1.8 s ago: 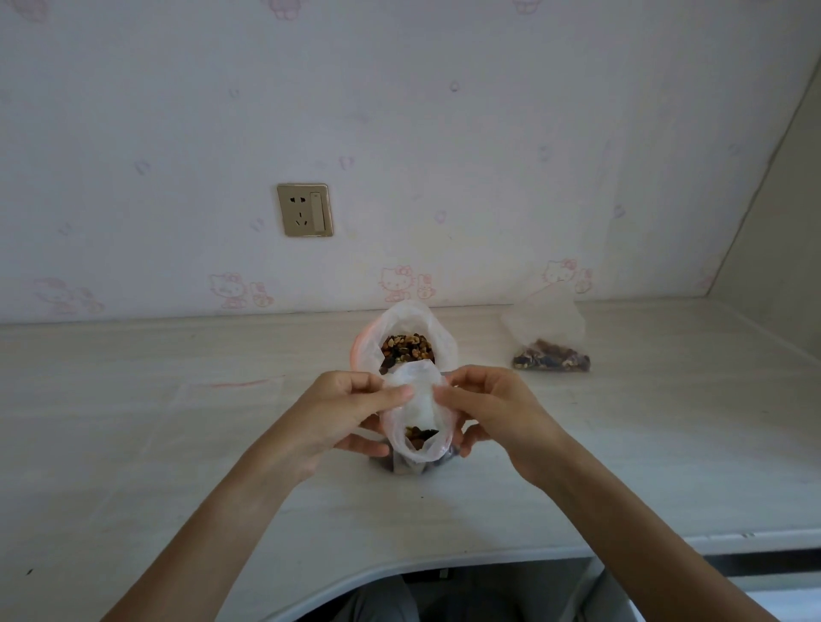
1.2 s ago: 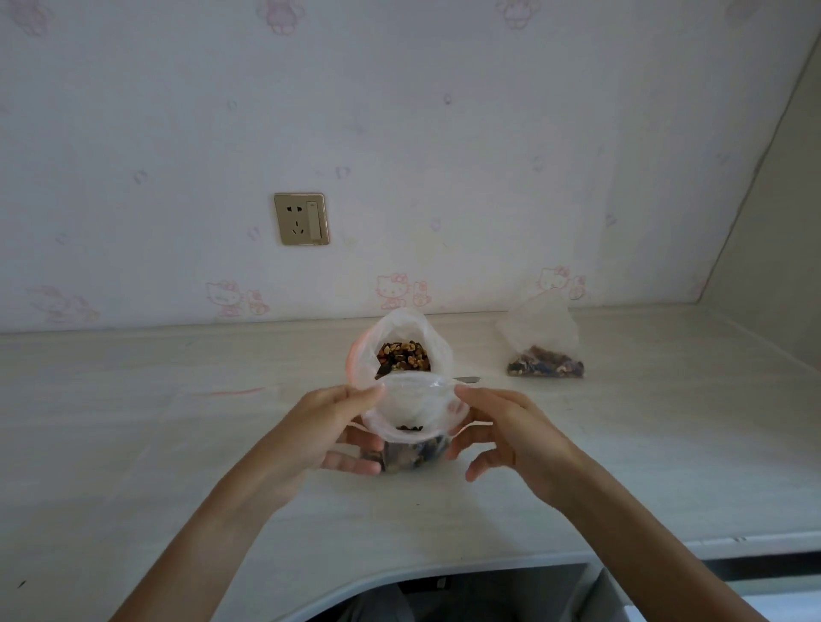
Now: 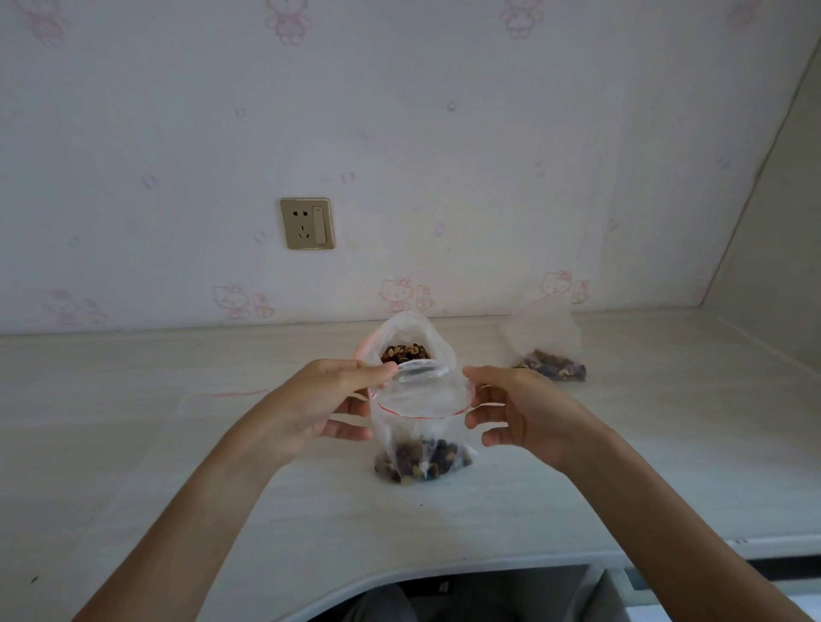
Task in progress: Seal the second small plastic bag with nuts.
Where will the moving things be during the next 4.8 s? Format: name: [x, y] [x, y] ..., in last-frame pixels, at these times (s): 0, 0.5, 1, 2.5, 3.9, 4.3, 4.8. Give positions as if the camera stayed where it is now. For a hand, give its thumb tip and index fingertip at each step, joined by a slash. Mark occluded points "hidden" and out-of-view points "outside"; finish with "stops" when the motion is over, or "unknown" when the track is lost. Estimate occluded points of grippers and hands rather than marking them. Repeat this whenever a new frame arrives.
small clear zip bag with nuts: [421, 426] [425, 416] [430, 413] [421, 420] [421, 412] [415, 408] [396, 417]
left hand: [406, 370]/[392, 395] [361, 366]/[364, 361] [415, 340]/[402, 346] [401, 379]/[372, 381] [408, 351]/[377, 343] [432, 367]/[425, 350] [403, 360]/[376, 354]
right hand: [462, 374]/[458, 395] [471, 372]/[455, 352] [445, 356]/[458, 360] [457, 385]/[457, 379] [451, 374]/[458, 373] [429, 345]/[427, 332] [434, 346]/[429, 339]

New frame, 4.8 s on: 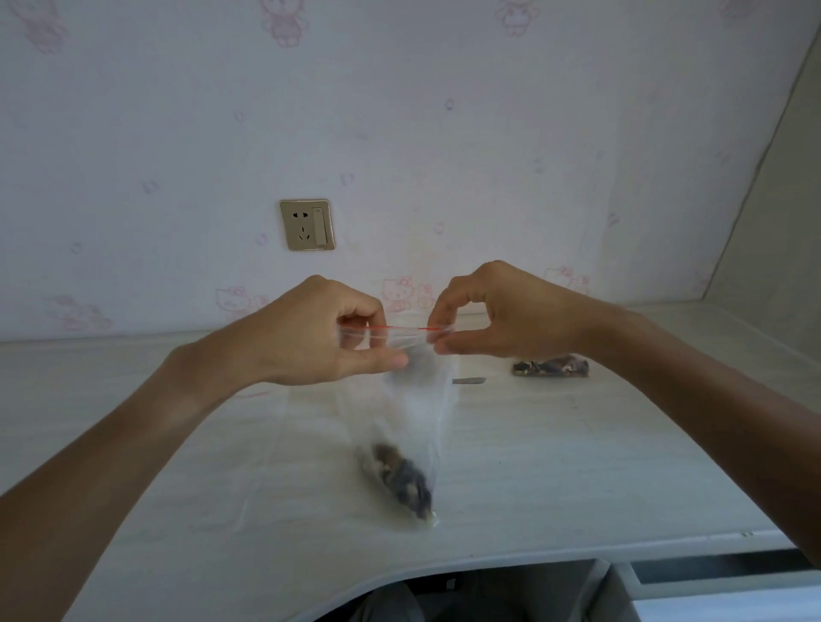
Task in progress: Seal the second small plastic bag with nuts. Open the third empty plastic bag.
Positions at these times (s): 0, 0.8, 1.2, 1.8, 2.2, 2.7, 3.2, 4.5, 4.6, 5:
small clear zip bag with nuts: [400, 417] [390, 427] [402, 422] [404, 422] [401, 415] [401, 404] [405, 399] [584, 350] [579, 352] [555, 336]
left hand: [406, 360]/[379, 354] [410, 355]/[398, 349] [389, 343]/[376, 360] [395, 324]/[371, 360] [390, 358]/[350, 356] [351, 338]/[351, 339] [352, 339]/[353, 313] [474, 453]/[483, 426] [477, 464]/[487, 443] [484, 469]/[487, 459]
right hand: [437, 345]/[432, 338] [414, 337]/[421, 354] [422, 363]/[445, 364] [430, 322]/[459, 360] [434, 384]/[465, 363] [452, 324]/[461, 341] [452, 310]/[475, 316] [598, 359]/[584, 372] [594, 359]/[585, 374] [561, 333]/[557, 342]

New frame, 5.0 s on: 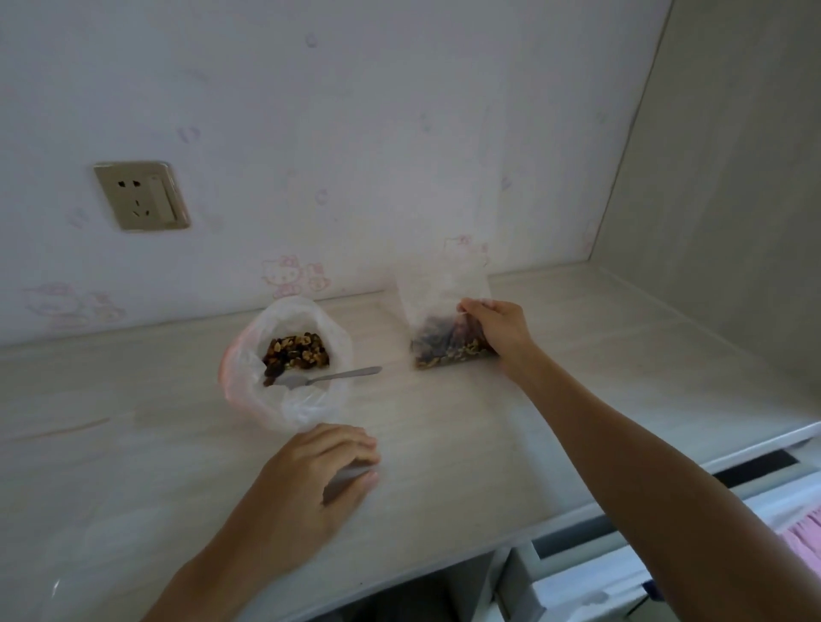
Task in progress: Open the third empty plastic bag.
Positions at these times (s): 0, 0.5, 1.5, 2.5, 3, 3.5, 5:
small clear zip bag with nuts: [449, 314] [429, 329] stops
clear zip bag with red seal: [39, 510] [39, 510] [5, 526] [228, 463] [247, 448] [249, 401] [273, 382]
left hand: [377, 475]/[383, 460] [345, 454]/[351, 435] [5, 444]/[8, 438] [217, 362]/[184, 381] [207, 382]/[165, 408] [179, 383]/[176, 374] [221, 375]/[189, 394]
right hand: [460, 307]/[457, 317] [413, 333]/[413, 323] [276, 484]/[265, 477] [272, 378]/[270, 386] [333, 337]/[338, 353] [337, 349]/[327, 351] [351, 360]/[367, 366]

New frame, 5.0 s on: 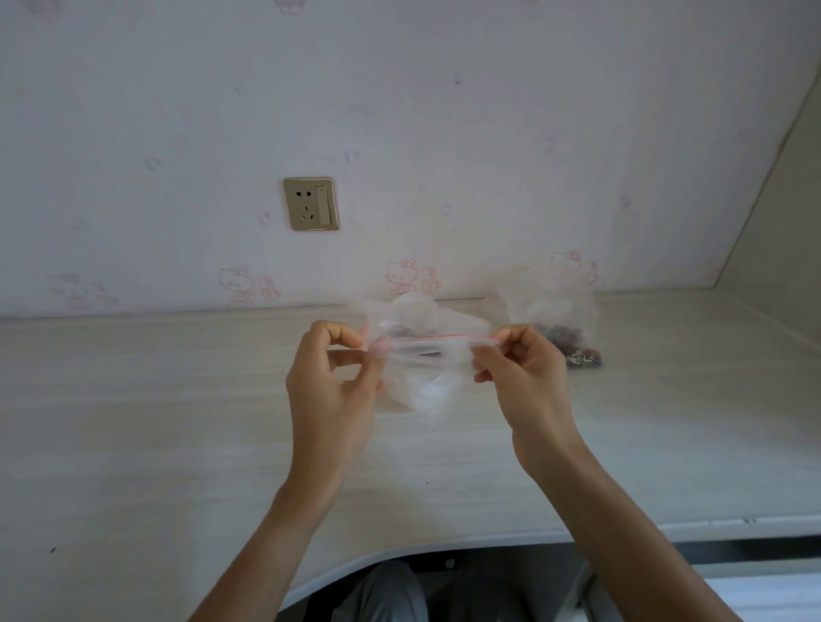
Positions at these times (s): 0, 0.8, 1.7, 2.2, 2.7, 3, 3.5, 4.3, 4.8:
clear zip bag with red seal: [423, 349] [422, 363] [415, 339] [423, 373] [426, 372] [426, 370] [420, 379] [423, 425] [424, 450]
left hand: [380, 340]/[360, 350] [383, 359]/[390, 360] [373, 361]/[353, 361] [385, 371]/[379, 366] [386, 355]/[389, 364] [417, 386]/[422, 370] [373, 381]/[362, 364] [392, 439]/[423, 394] [406, 475]/[417, 432]
right hand: [476, 345]/[492, 351] [469, 349]/[464, 357] [467, 364]/[486, 368] [463, 373]/[460, 368] [468, 363]/[462, 359] [453, 372]/[445, 363] [477, 382]/[486, 378] [462, 410]/[418, 399] [436, 461]/[427, 429]

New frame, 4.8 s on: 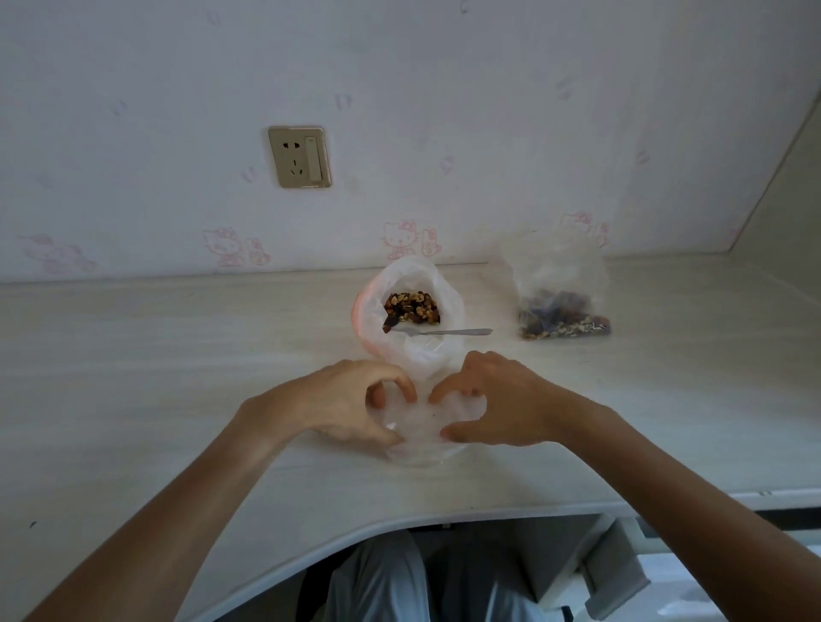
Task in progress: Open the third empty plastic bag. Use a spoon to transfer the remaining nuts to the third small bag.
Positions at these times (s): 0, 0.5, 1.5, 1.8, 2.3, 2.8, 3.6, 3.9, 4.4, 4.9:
metal spoon: [444, 332] [444, 332] [425, 297] [456, 284] [450, 294] [451, 301] [453, 296] [456, 300] [474, 379] [483, 383]
left hand: [405, 446]/[416, 402] [395, 377]/[388, 369] [394, 282]/[387, 286] [370, 288]/[382, 307] [372, 283]/[387, 293] [375, 283]/[388, 292] [360, 311]/[340, 323] [408, 362]/[378, 393] [405, 367]/[398, 387] [406, 361]/[404, 372]
right hand: [436, 431]/[426, 398] [479, 337]/[469, 355] [442, 292]/[437, 297] [484, 269]/[478, 279] [480, 277]/[468, 284] [478, 294]/[467, 297] [487, 287]/[471, 289] [500, 289]/[485, 289] [521, 335]/[503, 351] [530, 334]/[509, 349]

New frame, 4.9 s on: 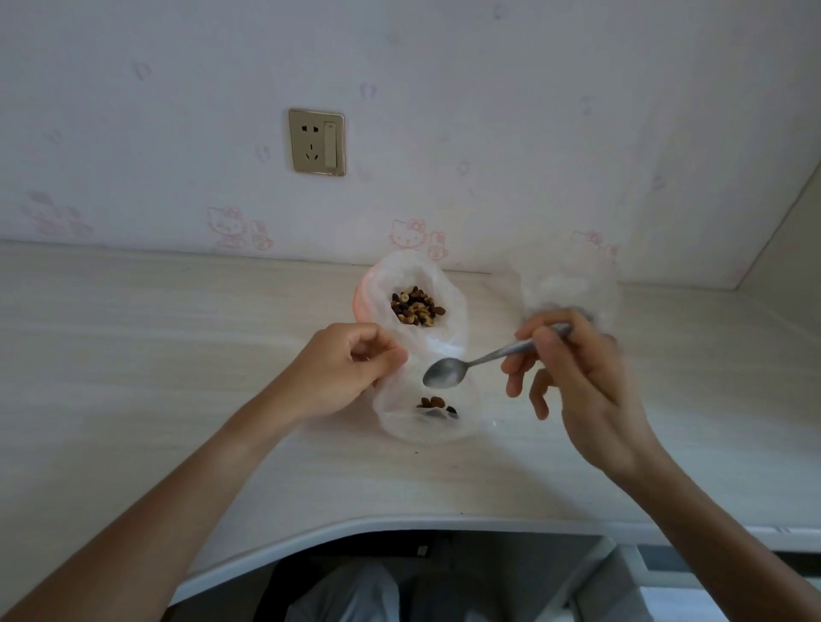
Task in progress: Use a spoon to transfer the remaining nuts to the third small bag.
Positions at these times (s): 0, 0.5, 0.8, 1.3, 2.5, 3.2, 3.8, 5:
metal spoon: [495, 355] [469, 307] [467, 308] [452, 309] [465, 300] [493, 367] [479, 375] [440, 320]
left hand: [404, 351]/[400, 363] [364, 284]/[342, 315] [396, 288]/[386, 294] [383, 284]/[398, 295] [373, 276]/[366, 273] [405, 375]/[403, 379] [384, 372]/[385, 378] [384, 313]/[385, 298]
right hand: [542, 327]/[518, 342] [502, 284]/[490, 295] [501, 287]/[486, 297] [476, 297]/[465, 303] [502, 292]/[483, 297] [551, 348]/[524, 356] [528, 359]/[498, 363] [467, 302]/[456, 313]

